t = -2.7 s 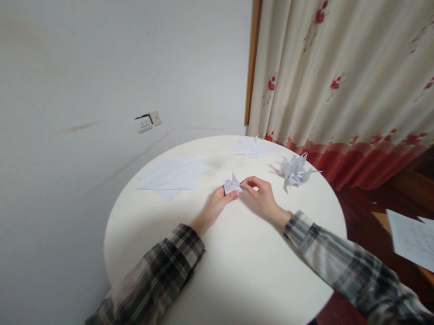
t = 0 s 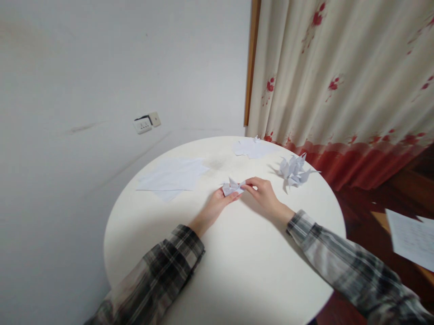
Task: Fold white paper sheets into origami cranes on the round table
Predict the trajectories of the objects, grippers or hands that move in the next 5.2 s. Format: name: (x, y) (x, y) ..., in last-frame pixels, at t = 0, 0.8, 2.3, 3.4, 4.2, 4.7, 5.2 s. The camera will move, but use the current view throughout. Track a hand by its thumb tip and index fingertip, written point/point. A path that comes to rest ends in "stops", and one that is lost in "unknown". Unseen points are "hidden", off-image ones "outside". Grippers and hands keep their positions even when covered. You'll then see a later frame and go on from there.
left hand: (239, 193)/(239, 187) (240, 195)/(239, 196) (240, 198)/(239, 191) (241, 198)/(238, 198) (231, 186)/(230, 197) (234, 187)/(235, 191) (235, 190)/(236, 192)

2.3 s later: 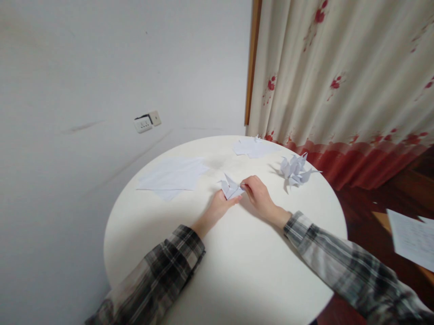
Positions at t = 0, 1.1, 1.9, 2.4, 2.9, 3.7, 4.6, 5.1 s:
left hand: (241, 197)/(240, 191) (242, 197)/(239, 198) (232, 186)/(231, 196) (235, 187)/(236, 191) (236, 189)/(237, 192) (226, 188)/(231, 184) (235, 192)/(234, 190) (234, 192)/(233, 191)
right hand: (244, 187)/(241, 190) (244, 185)/(241, 188) (243, 182)/(245, 185) (246, 181)/(247, 184) (246, 181)/(247, 183) (251, 182)/(246, 183) (244, 186)/(243, 188) (242, 191)/(242, 192)

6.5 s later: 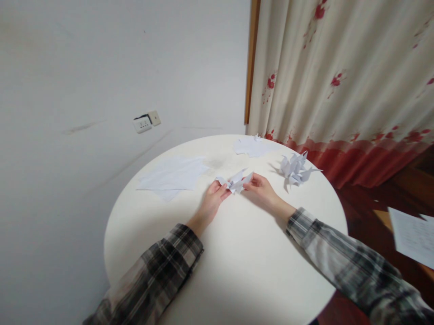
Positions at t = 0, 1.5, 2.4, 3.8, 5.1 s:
white origami crane: (235, 182) (236, 182) (236, 186) (236, 183) (278, 167)
left hand: (230, 184)/(228, 184) (233, 187)/(233, 182) (229, 190)/(226, 192) (231, 190)/(226, 180) (224, 186)/(224, 181)
right hand: (243, 186)/(245, 184) (243, 184)/(248, 184) (245, 190)/(246, 189) (245, 181)/(244, 177) (284, 160)/(286, 156)

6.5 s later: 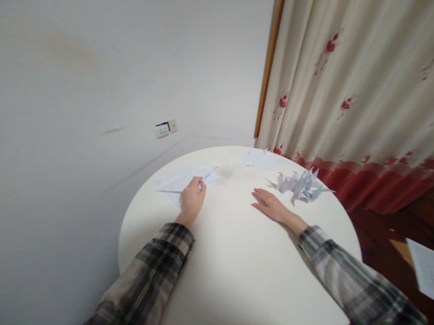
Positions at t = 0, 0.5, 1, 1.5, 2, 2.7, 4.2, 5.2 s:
white square paper sheet: (186, 179) (229, 201) (242, 218) (242, 218) (242, 217) (240, 215) (242, 216) (242, 212)
left hand: (201, 183)/(202, 180) (256, 221)/(257, 219) (248, 220)/(255, 208) (245, 219)/(248, 203) (238, 210)/(233, 195) (230, 204)/(228, 193) (243, 217)/(241, 199) (230, 207)/(233, 205)
right hand: (253, 205)/(252, 194) (257, 194)/(254, 185) (255, 204)/(253, 190) (241, 216)/(239, 195) (243, 218)/(242, 198) unknown

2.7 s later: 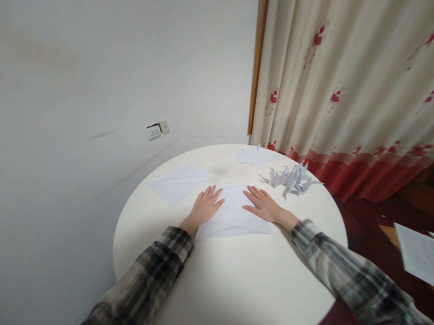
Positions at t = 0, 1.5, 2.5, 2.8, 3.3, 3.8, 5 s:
white square paper sheet: (233, 210) (233, 211) (234, 208) (234, 207) (234, 207) (235, 208) (236, 200)
left hand: (223, 201)/(221, 190) (236, 212)/(234, 195) (222, 203)/(226, 202) (221, 203)/(227, 198) (219, 202)/(227, 200) (206, 192)/(212, 192) (220, 206)/(227, 204)

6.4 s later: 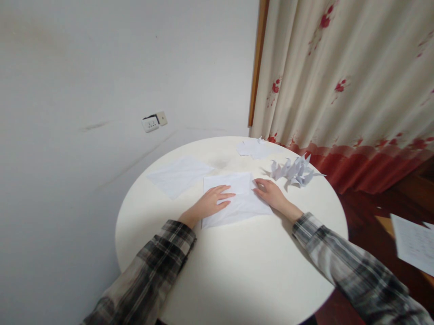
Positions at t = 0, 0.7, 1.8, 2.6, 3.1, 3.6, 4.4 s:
white square paper sheet: (234, 198) (237, 194) (240, 189) (240, 197) (239, 199) (238, 200) (243, 196)
left hand: (229, 203)/(235, 196) (227, 198)/(228, 182) (221, 188)/(219, 184) (214, 188)/(219, 187) (221, 190)/(220, 185) (220, 192)/(220, 186) (237, 216)/(243, 194)
right hand: (256, 189)/(254, 182) (253, 193)/(256, 178) (258, 188)/(258, 184) (261, 189)/(259, 186) (263, 183)/(260, 186) (256, 190)/(257, 184) (258, 188)/(258, 183)

